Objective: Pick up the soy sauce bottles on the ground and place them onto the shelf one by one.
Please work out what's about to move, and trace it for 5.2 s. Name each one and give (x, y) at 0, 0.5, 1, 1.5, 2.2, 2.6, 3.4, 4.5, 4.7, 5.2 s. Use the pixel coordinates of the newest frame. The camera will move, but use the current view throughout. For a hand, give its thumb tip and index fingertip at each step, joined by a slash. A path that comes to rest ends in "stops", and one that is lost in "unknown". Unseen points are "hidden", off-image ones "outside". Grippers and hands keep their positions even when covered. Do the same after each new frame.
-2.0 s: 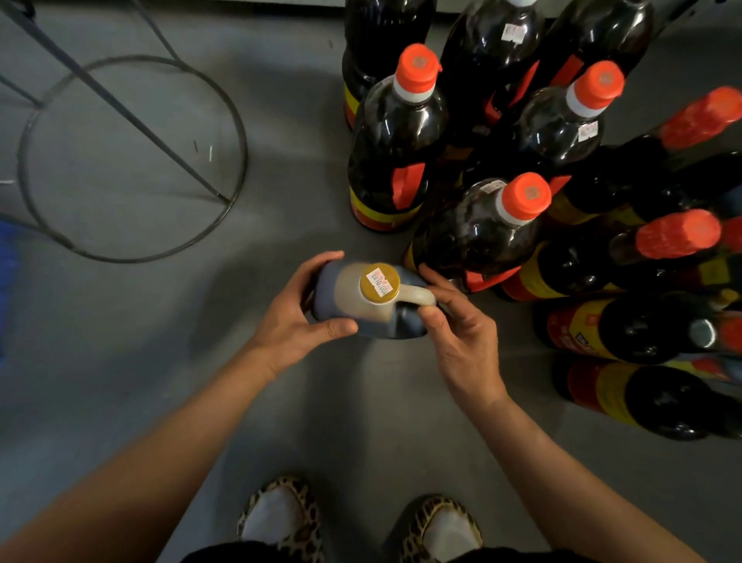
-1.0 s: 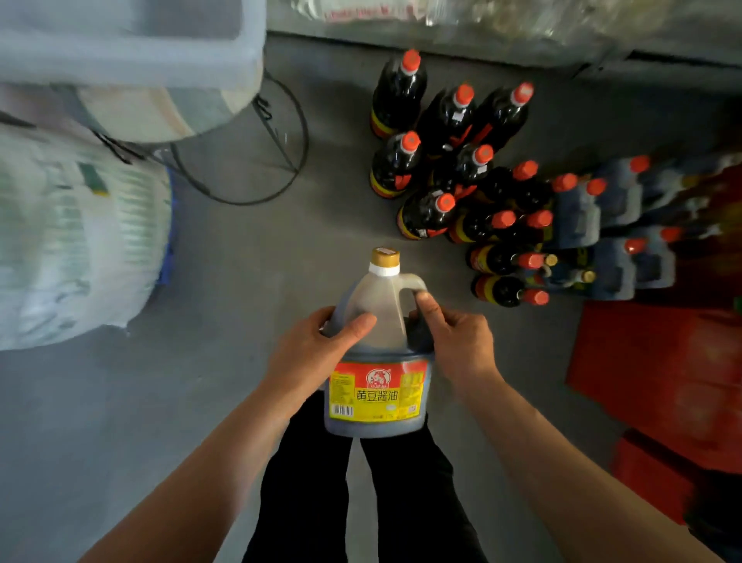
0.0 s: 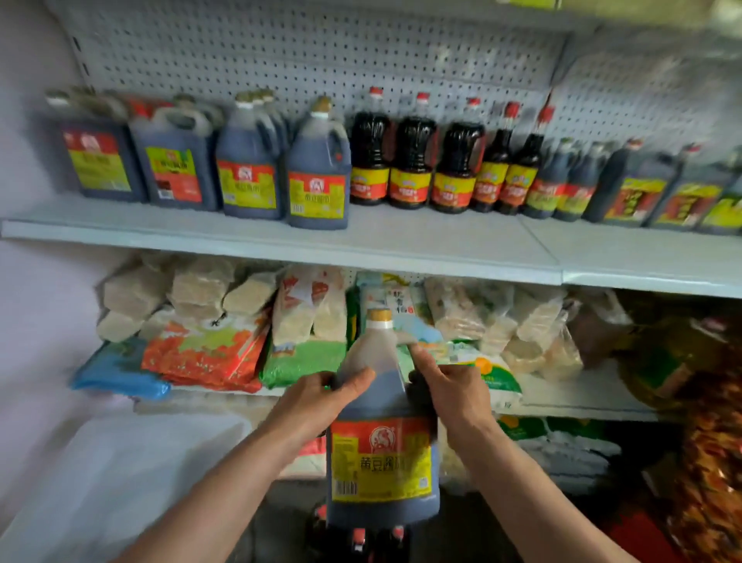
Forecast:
soy sauce jug with gold cap: (381, 432) (344, 239) (332, 202) (333, 203) (320, 197) (319, 196) (320, 182) stops
left hand: (373, 373)/(361, 389) (336, 193)/(324, 182) (318, 175)/(307, 152) (320, 174)/(309, 155) (308, 175)/(301, 125) (307, 189)/(297, 145) (311, 174)/(299, 131) (330, 234)/(316, 207) (340, 285)/(326, 259) (338, 393)/(329, 360)
right hand: (412, 344)/(414, 385) (375, 160)/(372, 196) (348, 145)/(348, 173) (336, 204)/(343, 169) (319, 195)/(335, 159) (322, 192)/(338, 150) (324, 177)/(338, 141) (370, 233)/(381, 195) (381, 281)/(391, 246) (378, 394)/(390, 356)

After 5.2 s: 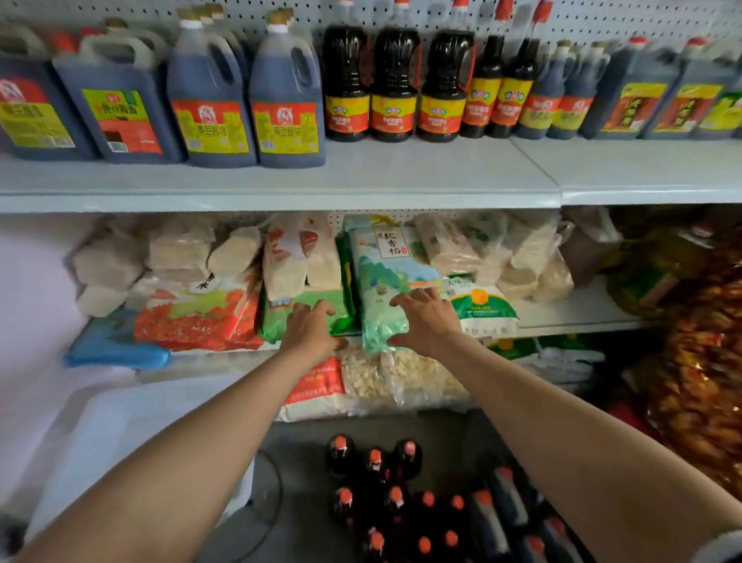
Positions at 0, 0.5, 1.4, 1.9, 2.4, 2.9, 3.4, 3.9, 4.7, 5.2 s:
large dark soy sauce bottle with red cap: (373, 546) (373, 546) (373, 546) (369, 552) (362, 546) (353, 545) (325, 546) (295, 442) (388, 89) (379, 96)
left hand: (346, 343)/(332, 312) (328, 500)/(315, 480) (362, 559)/(361, 527) outside/(369, 526) outside/(370, 524) outside/(363, 538) (344, 552)/(344, 529) (336, 392)/(342, 378) (390, 91)/(379, 21) (384, 99)/(357, 30)
right hand: (387, 340)/(394, 301) (383, 491)/(401, 468) outside/(384, 561) outside (379, 562)/(384, 562) (380, 561)/outside (358, 554)/(358, 544) (363, 384)/(362, 390) (399, 62)/(395, 73) (381, 167)/(389, 112)

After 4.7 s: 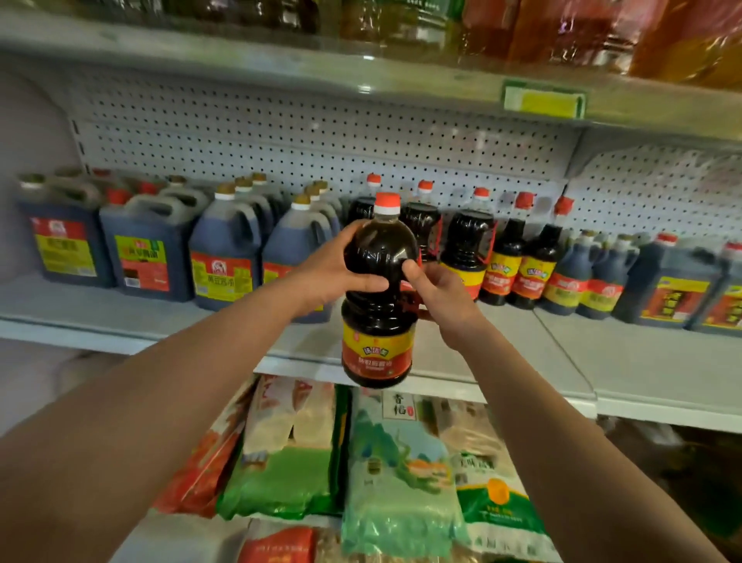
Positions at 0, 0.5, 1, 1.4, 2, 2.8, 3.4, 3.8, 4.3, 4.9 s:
large dark soy sauce bottle with red cap: (380, 296) (379, 287) (372, 267) stops
left hand: (388, 288)/(383, 226) (387, 284)/(371, 217) (378, 260)/(371, 212) (377, 261)/(353, 213) (323, 404)/(308, 365) outside outside outside outside outside
right hand: (401, 262)/(395, 273) (379, 345)/(396, 288) (369, 313)/(387, 268) (368, 312)/(390, 272) (392, 421)/(417, 365) outside outside outside outside outside

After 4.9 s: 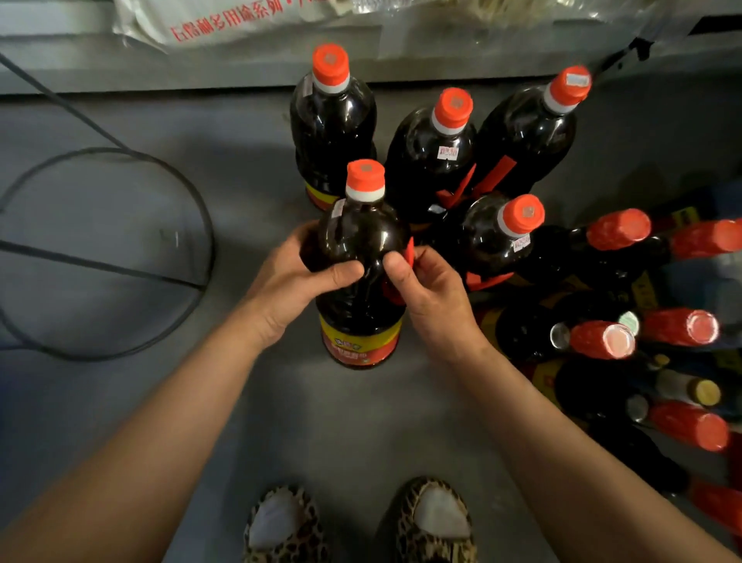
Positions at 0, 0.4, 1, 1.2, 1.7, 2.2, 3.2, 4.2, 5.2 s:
left hand: (366, 270)/(347, 229) (410, 371)/(325, 221) unknown
right hand: (385, 265)/(385, 267) (422, 368)/(429, 319) unknown

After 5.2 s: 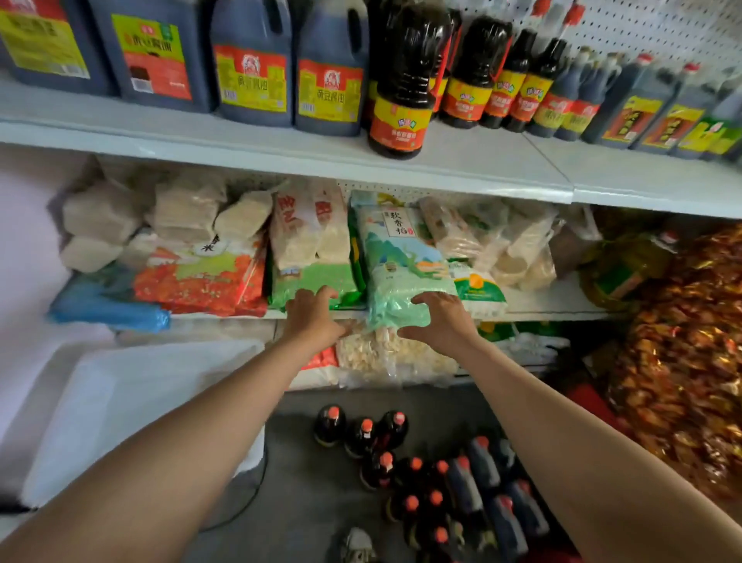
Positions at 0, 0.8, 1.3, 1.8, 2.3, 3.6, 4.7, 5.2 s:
large dark soy sauce bottle with red cap: (378, 469) (378, 469) (378, 472) (351, 483) (351, 477) (365, 448) (472, 108) (459, 120)
left hand: (352, 328)/(335, 295) (365, 466)/(359, 453) (372, 457)/(375, 447) (342, 487)/(339, 473) (348, 496)/(346, 459) (371, 432)/(367, 409) (536, 50)/(515, 9) (509, 71)/(490, 13)
right hand: (396, 330)/(413, 301) (393, 470)/(403, 466) (370, 478)/(395, 464) (355, 494)/(366, 468) (353, 491)/(361, 481) (384, 428)/(380, 429) (543, 41)/(522, 65) (522, 56)/(500, 80)

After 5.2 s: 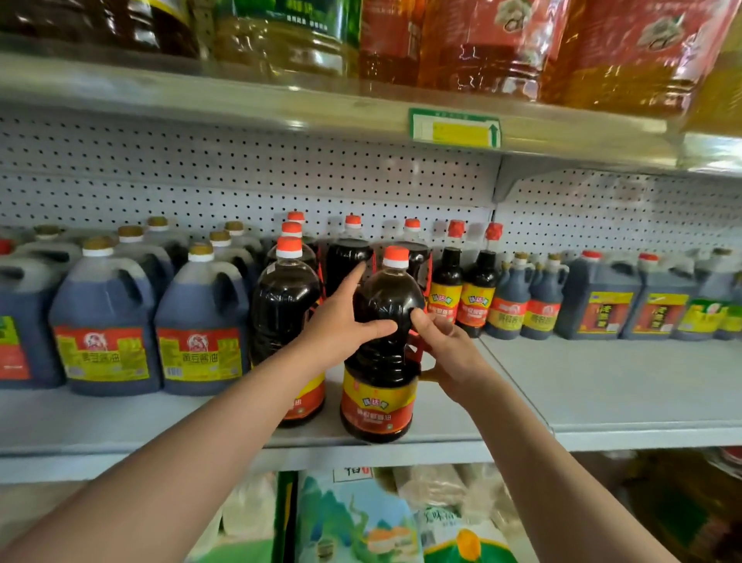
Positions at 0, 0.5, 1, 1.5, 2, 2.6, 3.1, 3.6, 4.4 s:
large dark soy sauce bottle with red cap: (384, 348) (383, 348) (364, 325) (369, 318) (387, 322) (387, 322) hidden hidden hidden
left hand: (397, 326)/(368, 263) (404, 341)/(383, 233) (379, 310)/(364, 225) (384, 313)/(361, 230) (285, 518)/(287, 465) outside outside outside outside
right hand: (408, 311)/(400, 324) (389, 408)/(402, 353) (373, 371)/(384, 326) (376, 373)/(400, 335) (358, 538)/(394, 469) outside outside outside outside

